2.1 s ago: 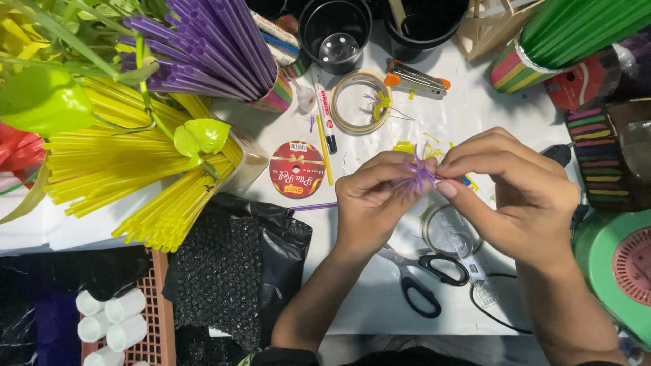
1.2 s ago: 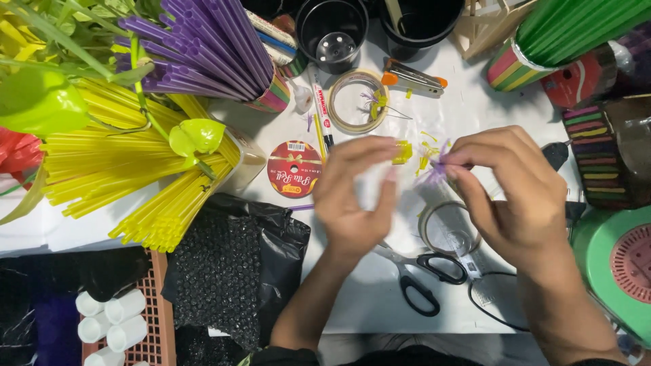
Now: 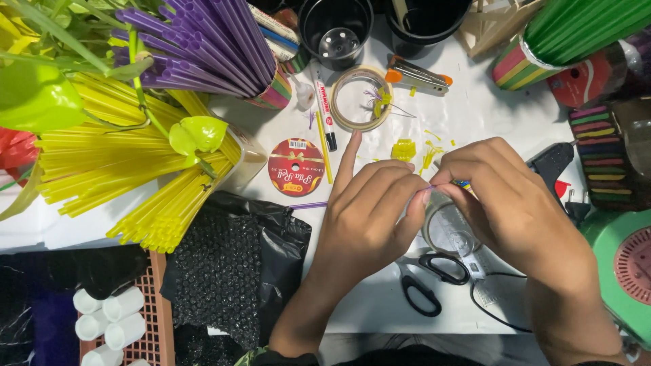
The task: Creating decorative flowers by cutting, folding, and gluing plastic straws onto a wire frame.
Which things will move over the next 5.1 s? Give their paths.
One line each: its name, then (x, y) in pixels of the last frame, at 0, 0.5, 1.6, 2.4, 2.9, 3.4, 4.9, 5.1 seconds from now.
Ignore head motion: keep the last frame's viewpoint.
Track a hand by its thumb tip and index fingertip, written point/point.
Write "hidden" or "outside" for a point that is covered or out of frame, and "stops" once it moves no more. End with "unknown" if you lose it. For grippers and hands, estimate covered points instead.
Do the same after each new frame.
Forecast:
purple fringed straw piece: (430, 188) (442, 192) hidden hidden hidden hidden (443, 166) (449, 162)
left hand: (422, 190)/(420, 189) (431, 195)/(428, 192) (415, 184)/(422, 184) (416, 183)/(425, 183) (420, 185)/(428, 187) (420, 178)/(426, 184) (438, 196)/(447, 191) (420, 206)/(459, 189)
right hand: (444, 192)/(442, 180) (446, 198)/(446, 181) (444, 197)/(436, 178) (438, 184)/(438, 177) (444, 191)/(436, 181) (439, 179)/(439, 176) (448, 178)/(452, 172) (454, 169)/(457, 163)

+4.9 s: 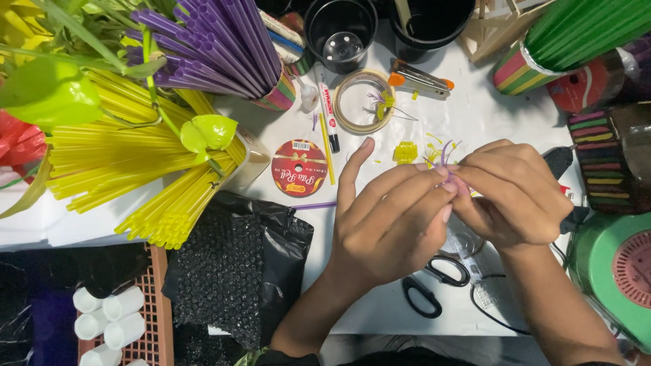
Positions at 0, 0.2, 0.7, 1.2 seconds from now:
purple fringed straw piece: (447, 166) (452, 161) (475, 157) (410, 159)
left hand: (441, 194)/(450, 190) (424, 204)/(462, 188) (425, 180)/(419, 171) (380, 172)/(350, 135)
right hand: (450, 178)/(455, 172) (456, 169)/(460, 164) (482, 157)/(462, 159) (421, 166)/(419, 167)

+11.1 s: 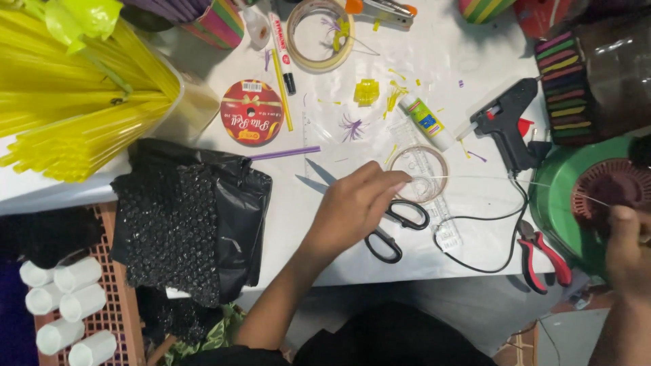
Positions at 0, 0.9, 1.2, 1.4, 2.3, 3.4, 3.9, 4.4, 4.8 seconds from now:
yellow and purple straw flower on wire stem: (340, 35) (340, 35) (340, 35) (340, 35) (347, 27) (339, 144) (334, 145) (331, 154) (331, 156)
long thin wire: (509, 180) (495, 181) (484, 177) (482, 172) (442, 148) (439, 150) (430, 144) stops
red-handled wire cutters: (537, 254) (537, 246) (536, 260) (499, 226) (461, 198) stops
left hand: (398, 188)/(408, 178) (384, 184)/(390, 185) (382, 178)/(387, 179) (382, 172)/(387, 167) (385, 159)/(384, 156) (380, 168)/(345, 150) (373, 155)/(369, 153) (370, 157)/(368, 151) (369, 158)/(363, 149)
right hand: (624, 211)/(613, 224) (521, 263)/(555, 244) (523, 271)/(550, 248) (498, 232)/(514, 210) (382, 52)/(376, 53) (374, 148)/(368, 142) (376, 142)/(364, 133) (374, 147)/(361, 141) (374, 149)/(358, 140)

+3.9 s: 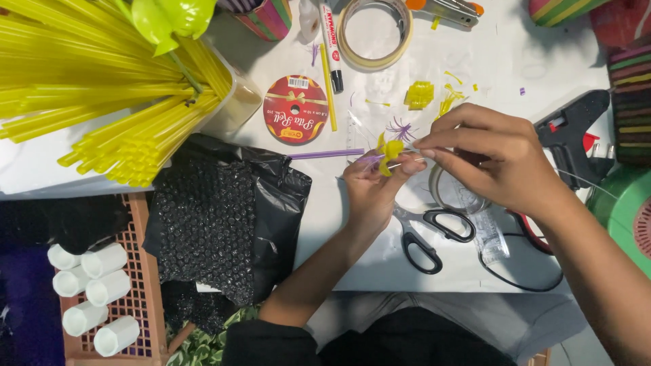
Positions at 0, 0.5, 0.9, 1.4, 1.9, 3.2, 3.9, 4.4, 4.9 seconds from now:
yellow and purple straw flower on wire stem: (388, 155) (380, 163) (378, 165) (378, 163) (377, 161) (378, 164) (378, 164) (379, 163) (338, 118)
long thin wire: (488, 158) (489, 158) (488, 158) (497, 155) (495, 155) (497, 155) (492, 154) (494, 153) (506, 141)
left hand: (418, 164)/(414, 161) (413, 164)/(411, 158) (411, 165)/(406, 156) (410, 160)/(409, 161) (408, 160)/(408, 160) (410, 162)/(410, 160) (411, 162)/(411, 162) (412, 162)/(413, 159) (359, 123)/(354, 122)
right hand: (431, 153)/(419, 143) (429, 159)/(415, 151) (428, 161)/(411, 150) (450, 158)/(446, 145) (455, 154)/(448, 149) (456, 150)/(451, 149) (459, 154)/(463, 151) (458, 153)/(463, 150) (498, 141)/(503, 140)

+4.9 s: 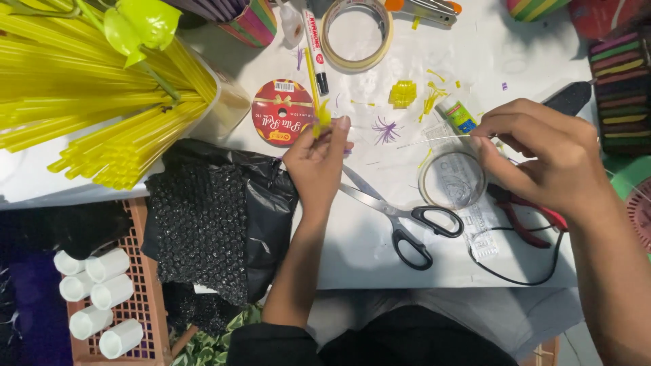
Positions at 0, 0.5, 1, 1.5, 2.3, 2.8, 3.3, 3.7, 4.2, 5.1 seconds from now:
yellow and purple straw flower on wire stem: (323, 119) (374, 118) stops
long thin wire: (483, 135) (513, 135) (509, 161) (501, 170) (502, 173) (509, 173) (514, 177) (512, 180) (525, 173) (531, 188)
red-handled wire cutters: (520, 211) (520, 211) (520, 211) (520, 211) (527, 211) (645, 250) (605, 176) (591, 194) (547, 284) (532, 228)
left hand: (344, 123)/(340, 123) (411, 160)/(400, 161) (472, 165)/(480, 165) (465, 162)/(472, 166) (489, 170)/(502, 175) (503, 178)/(510, 179) (528, 182)/(531, 176) (521, 187)/(525, 182) (520, 173)/(531, 177) (527, 195)/(542, 186)
right hand: (475, 136)/(480, 135) (507, 135)/(508, 135) (486, 157)/(496, 142) (511, 162)/(513, 134) (525, 238)/(537, 226) (609, 234)/(603, 209) (623, 204)/(648, 203) (625, 222)/outside (601, 290)/(557, 300) (569, 232)/(569, 287)

